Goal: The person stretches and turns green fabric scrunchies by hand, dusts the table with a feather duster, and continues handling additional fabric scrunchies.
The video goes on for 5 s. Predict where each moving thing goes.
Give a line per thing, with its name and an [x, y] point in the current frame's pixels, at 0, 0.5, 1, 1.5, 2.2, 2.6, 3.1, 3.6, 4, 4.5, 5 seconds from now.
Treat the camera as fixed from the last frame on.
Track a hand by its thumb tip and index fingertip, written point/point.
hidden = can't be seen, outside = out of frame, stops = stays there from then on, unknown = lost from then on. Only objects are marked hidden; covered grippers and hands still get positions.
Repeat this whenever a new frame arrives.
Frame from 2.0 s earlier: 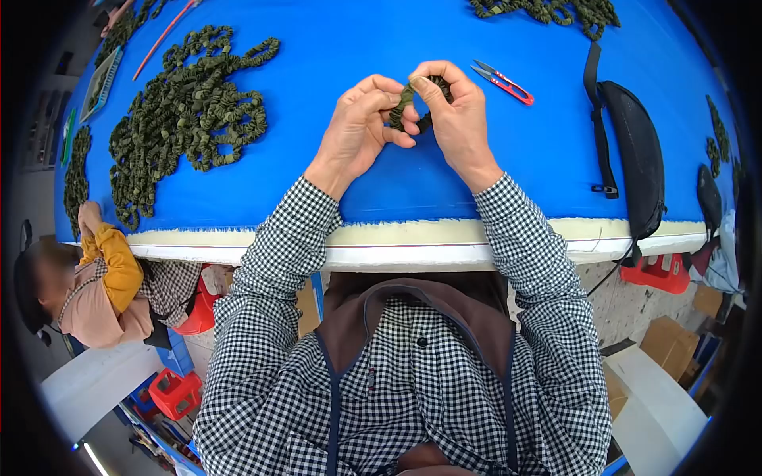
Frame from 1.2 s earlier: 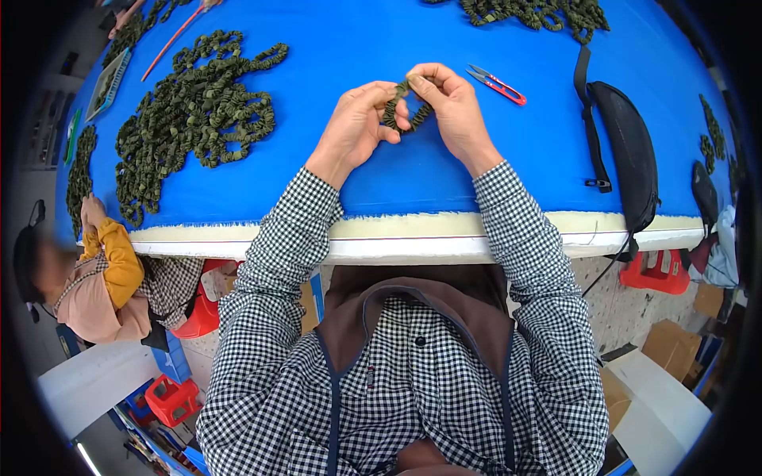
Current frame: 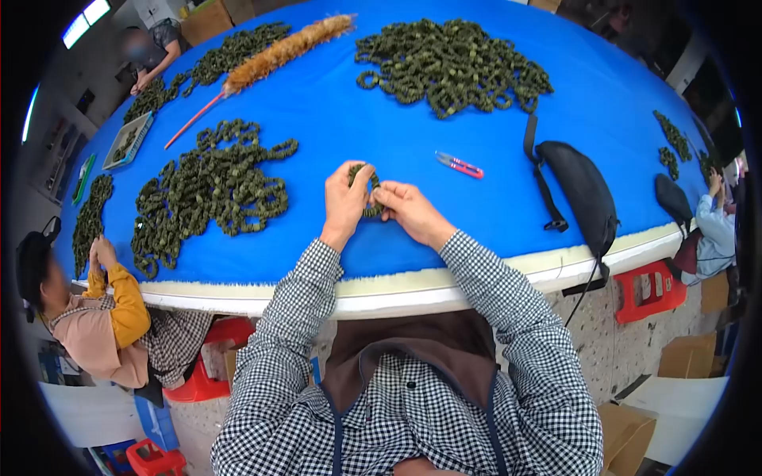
green fabric scrunchie: [368, 194] [371, 185] [367, 189] [366, 198] [382, 202] [419, 115] hidden hidden hidden hidden hidden
black waist bag: [580, 193] [580, 193] [580, 193] [580, 193] [580, 193] [580, 193] [594, 248] [586, 200] [585, 194] [617, 202] [617, 202]
left hand: [369, 170]/[372, 172] [371, 178]/[370, 159] [354, 169]/[356, 163] [353, 175]/[355, 170] [379, 180]/[381, 176] [369, 200]/[357, 174] [431, 297]/[432, 287] [462, 285]/[469, 281] [446, 291]/[452, 286] [396, 299]/[398, 294] [420, 255]/[424, 251]
right hand: [377, 194]/[371, 198] [375, 167]/[373, 183] [369, 176]/[370, 197] [379, 190]/[375, 211] [387, 193]/[386, 208] [431, 113]/[431, 113] [558, 232]/[560, 220] [582, 192]/[589, 175] [604, 188]/[606, 186] [602, 170]/[602, 152] [519, 177]/[515, 159]

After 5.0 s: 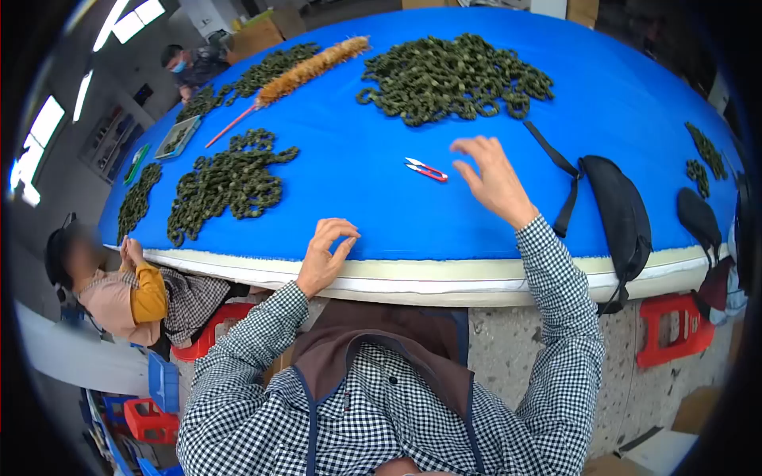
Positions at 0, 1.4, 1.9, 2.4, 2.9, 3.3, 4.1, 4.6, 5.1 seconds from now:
red thread snips: [427, 170] [479, 170] [487, 166] [495, 161] [516, 156] [510, 160] [569, 165] stops
smaller pile of green scrunchies: [229, 182] [229, 182] [229, 182] [224, 184] [234, 186] [234, 186] [234, 186] [234, 186] [253, 172]
left hand: [353, 242]/[357, 238] [349, 257]/[356, 240] [339, 247]/[338, 235] [259, 184]/[253, 181] [334, 125]/[327, 114] [396, 90]/[380, 87] [428, 67]/[418, 67] [314, 111]/[306, 103] [321, 127]/[309, 120]
right hand: [458, 173]/[454, 156] [484, 176]/[482, 166] [543, 157]/[555, 143] [491, 172]/[487, 160] [511, 160]/[510, 154] [508, 160]/[506, 152] [491, 123]/[512, 99] [473, 150]/[488, 123] [560, 162]/[568, 149]

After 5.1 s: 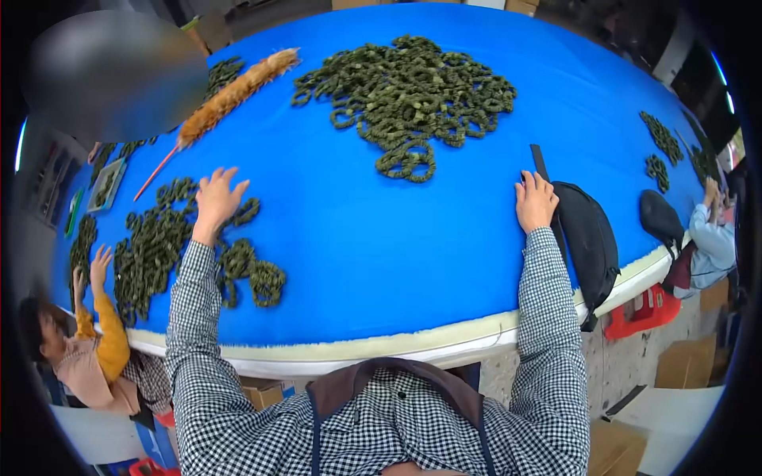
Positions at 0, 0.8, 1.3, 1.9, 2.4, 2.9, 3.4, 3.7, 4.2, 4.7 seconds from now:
orange feather duster: [214, 109] [214, 109] [200, 125] [217, 119] [302, 83] [328, 84] [350, 81] [332, 77] [343, 71] [352, 69]
large pile of green scrunchies: [411, 95] [418, 104] [419, 102] [419, 102] [419, 102] [419, 102] [442, 102] [452, 98] stops
smaller pile of green scrunchies: [185, 244] [181, 216] stops
left hand: [248, 183]/[234, 173] [341, 73]/[340, 74] [175, 161]/[169, 160] [179, 158]/[175, 158] [285, 109]/[277, 110] [318, 118]/[310, 114] [347, 107]/[338, 110] [326, 105]/[317, 102] [313, 155]/[316, 131] [256, 227]/[240, 204]
right hand: [520, 189]/[529, 173] [527, 181]/[527, 169] [543, 184]/[545, 173] [539, 182]/[541, 173] [535, 183]/[538, 174] [533, 180]/[536, 172] [375, 216]/[363, 197] [399, 148]/[395, 134] [519, 180]/[524, 160] [542, 189]/[547, 177]

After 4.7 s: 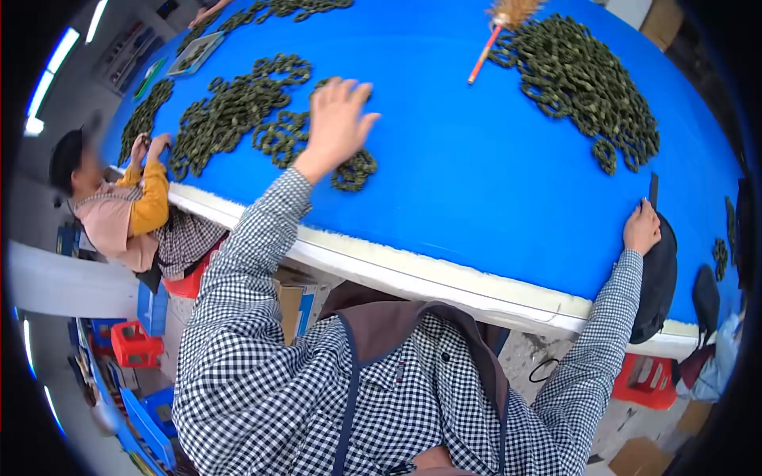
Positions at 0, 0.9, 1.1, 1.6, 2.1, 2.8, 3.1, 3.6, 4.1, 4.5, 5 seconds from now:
green fabric scrunchie: [359, 105] [359, 105] [359, 105] [434, 90] [500, 169] [490, 174] [487, 176] [488, 179] [483, 182] stops
smaller pile of green scrunchies: [262, 117] [265, 120] [282, 116] [291, 115] stops
left hand: [375, 113]/[368, 85] [372, 170]/[356, 127] [399, 168]/[392, 127] [433, 101]/[425, 92] [491, 176]/[494, 155] [484, 172]/[485, 150] [483, 169]/[486, 150] [485, 170]/[490, 150] [476, 162]/[484, 151] [477, 166]/[480, 165] [479, 161]/[481, 172]
right hand: [637, 210]/[644, 202] [632, 229]/[636, 220] [632, 230]/[636, 221] [630, 231]/[637, 220] [504, 175]/[503, 154] [497, 172]/[495, 157] [495, 171]/[490, 161] [493, 169]/[489, 163] [494, 170]/[491, 164] [493, 171]/[491, 166] [485, 173]/[486, 168]

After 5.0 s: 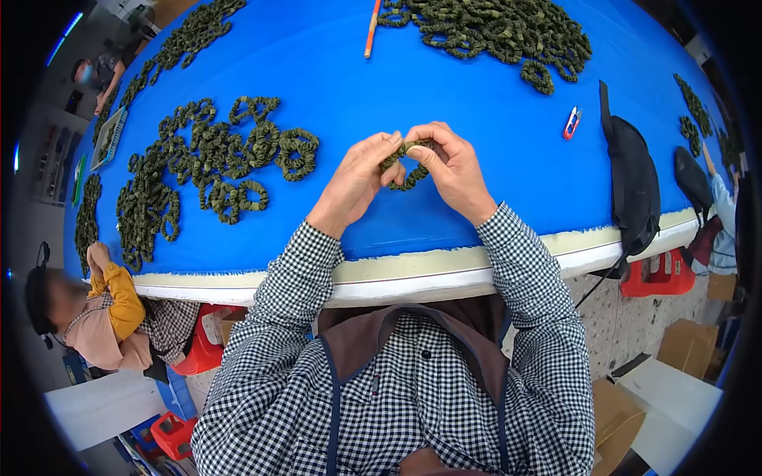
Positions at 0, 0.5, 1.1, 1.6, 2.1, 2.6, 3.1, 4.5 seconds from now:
green fabric scrunchie: [407, 164] [415, 155] [418, 153] [403, 158] [418, 169] [421, 166] [416, 149] [420, 171]
left hand: [396, 140]/[403, 151] [390, 137]/[405, 149] [406, 145]/[417, 147] [397, 144]/[404, 147] [399, 147]/[409, 157] [395, 144]/[405, 150] [399, 148]/[388, 125] [409, 147]/[422, 160]
right hand: [409, 150]/[407, 144] [416, 145]/[413, 135] [421, 143]/[415, 132] [410, 151]/[407, 140] [414, 155]/[412, 146] [423, 150]/[419, 141] [418, 149]/[414, 128] [426, 142]/[422, 142]

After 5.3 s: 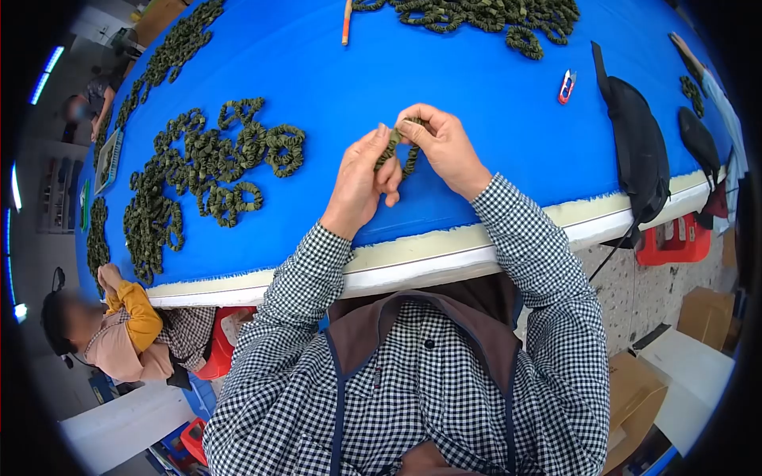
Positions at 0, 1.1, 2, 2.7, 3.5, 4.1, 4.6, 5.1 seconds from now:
green fabric scrunchie: [400, 149] [412, 135] [392, 144] [407, 139] [408, 136] [414, 134] [396, 133] [396, 148]
left hand: [379, 128]/[400, 140] [400, 129]/[404, 130] [388, 145]/[374, 111] [377, 129]/[397, 105] [394, 138]/[386, 102] [405, 149]/[391, 102] [366, 126]/[374, 100] [378, 131]/[389, 118]
right hand: [399, 125]/[395, 126] [410, 112]/[406, 114] [396, 127]/[391, 126] [419, 105]/[414, 102] [404, 122]/[395, 121] [423, 108]/[418, 105] [420, 113]/[399, 101] [411, 121]/[395, 113]

